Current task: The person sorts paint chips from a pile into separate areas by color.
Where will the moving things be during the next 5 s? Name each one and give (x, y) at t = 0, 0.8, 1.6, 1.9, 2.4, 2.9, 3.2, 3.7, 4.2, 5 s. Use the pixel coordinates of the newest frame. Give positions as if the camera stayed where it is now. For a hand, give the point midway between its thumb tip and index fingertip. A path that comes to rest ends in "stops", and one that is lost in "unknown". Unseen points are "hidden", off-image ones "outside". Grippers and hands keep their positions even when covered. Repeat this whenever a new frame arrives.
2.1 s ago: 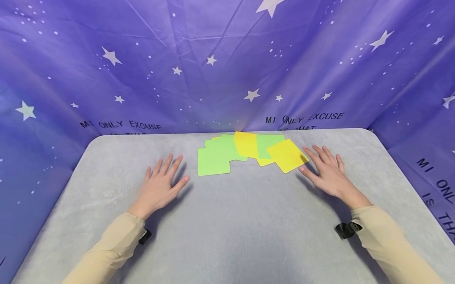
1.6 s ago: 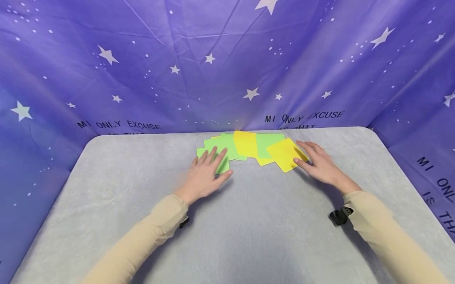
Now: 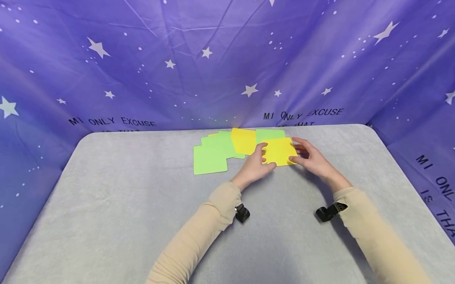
yellow square paint chip: (280, 151) (281, 155) (281, 167) (282, 171) (285, 183) (286, 189) (286, 191) (285, 189) (285, 189) (283, 193)
left hand: (275, 154) (269, 154) (268, 165) (269, 171) (272, 182) (273, 189) stops
right hand: (295, 148) (300, 153) (299, 164) (300, 170) (302, 182) (303, 188) stops

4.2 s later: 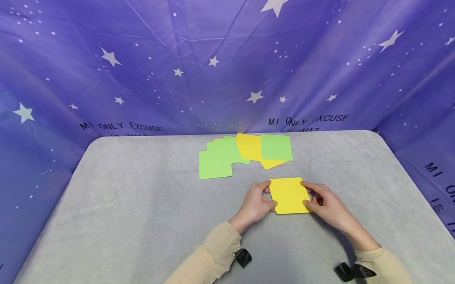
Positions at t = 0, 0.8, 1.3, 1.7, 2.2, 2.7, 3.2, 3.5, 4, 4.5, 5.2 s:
green square paint chip: (215, 164) (215, 164) (215, 164) (215, 164) (215, 164) (215, 164) (215, 164) (215, 164) (218, 164) (221, 170) (210, 181)
left hand: (277, 194) (277, 194) (266, 189) (244, 182) (215, 179) (201, 169) (197, 163) (198, 163) (202, 166) (205, 169) (195, 179)
right hand: (307, 193) (306, 195) (303, 185) (290, 180) (272, 177) (258, 169) (243, 164) (236, 163) (234, 165) (237, 168) (226, 178)

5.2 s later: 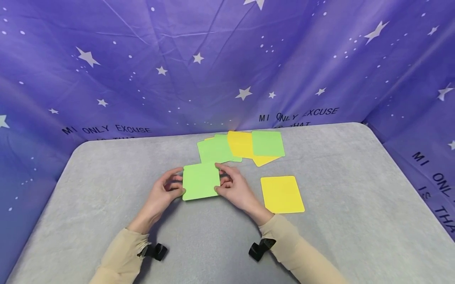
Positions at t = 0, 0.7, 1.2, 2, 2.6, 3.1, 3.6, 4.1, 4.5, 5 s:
green square paint chip: (201, 181) (180, 193) (176, 200) stops
left hand: (186, 181) (164, 190) (160, 198) (161, 200) (163, 201) (165, 198) (183, 193) (209, 184) (228, 174) (248, 160)
right hand: (218, 178) (199, 190) (195, 195) (194, 198) (195, 198) (201, 198) (222, 188) (248, 172) (266, 159) (282, 151)

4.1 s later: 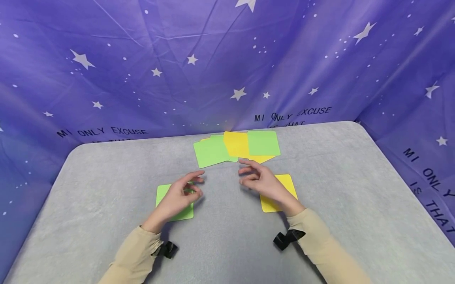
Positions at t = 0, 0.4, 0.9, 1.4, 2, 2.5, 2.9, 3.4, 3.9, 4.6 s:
green square paint chip: (264, 143) (264, 143) (264, 143) (264, 143) (263, 143) (263, 146) (263, 152) (259, 157) (255, 165) (244, 173)
left hand: (205, 184) (224, 174) (244, 159) (251, 144) (253, 142) (250, 144) (248, 149) (246, 155) (241, 163) (230, 171)
right hand: (243, 171) (261, 158) (277, 150) (284, 141) (286, 138) (286, 142) (284, 149) (279, 156) (276, 161) (264, 169)

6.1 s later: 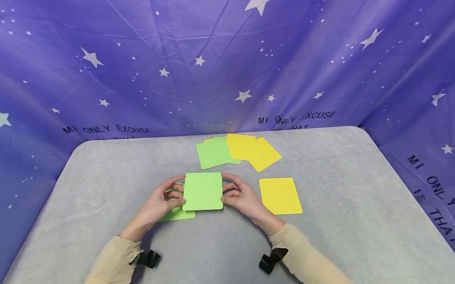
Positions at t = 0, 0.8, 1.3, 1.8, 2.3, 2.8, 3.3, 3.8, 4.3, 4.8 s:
green square paint chip: (203, 191) (182, 199) (176, 201) stops
left hand: (187, 190) (167, 198) (161, 200) (161, 201) (163, 198) (173, 195) (193, 193) (219, 193) (243, 187) (254, 177)
right hand: (225, 188) (203, 193) (197, 195) (198, 195) (205, 196) (221, 192) (240, 181) (258, 177) (273, 172) (281, 164)

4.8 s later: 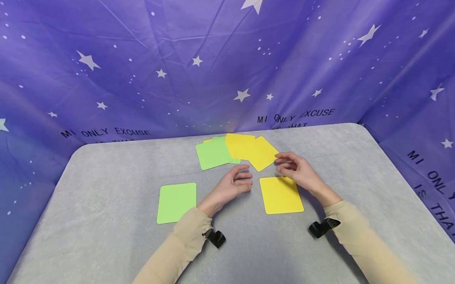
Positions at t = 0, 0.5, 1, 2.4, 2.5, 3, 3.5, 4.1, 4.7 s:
yellow square paint chip: (262, 153) (262, 153) (262, 153) (262, 163) (262, 164) (263, 168) (265, 169) (269, 171) (277, 180)
left hand: (254, 177) (252, 164) (251, 161) (246, 164) (246, 164) (248, 166) (250, 169) (255, 170) (263, 178)
right hand: (281, 163) (283, 149) (282, 145) (283, 160) (283, 161) (283, 164) (285, 167) (290, 168) (297, 178)

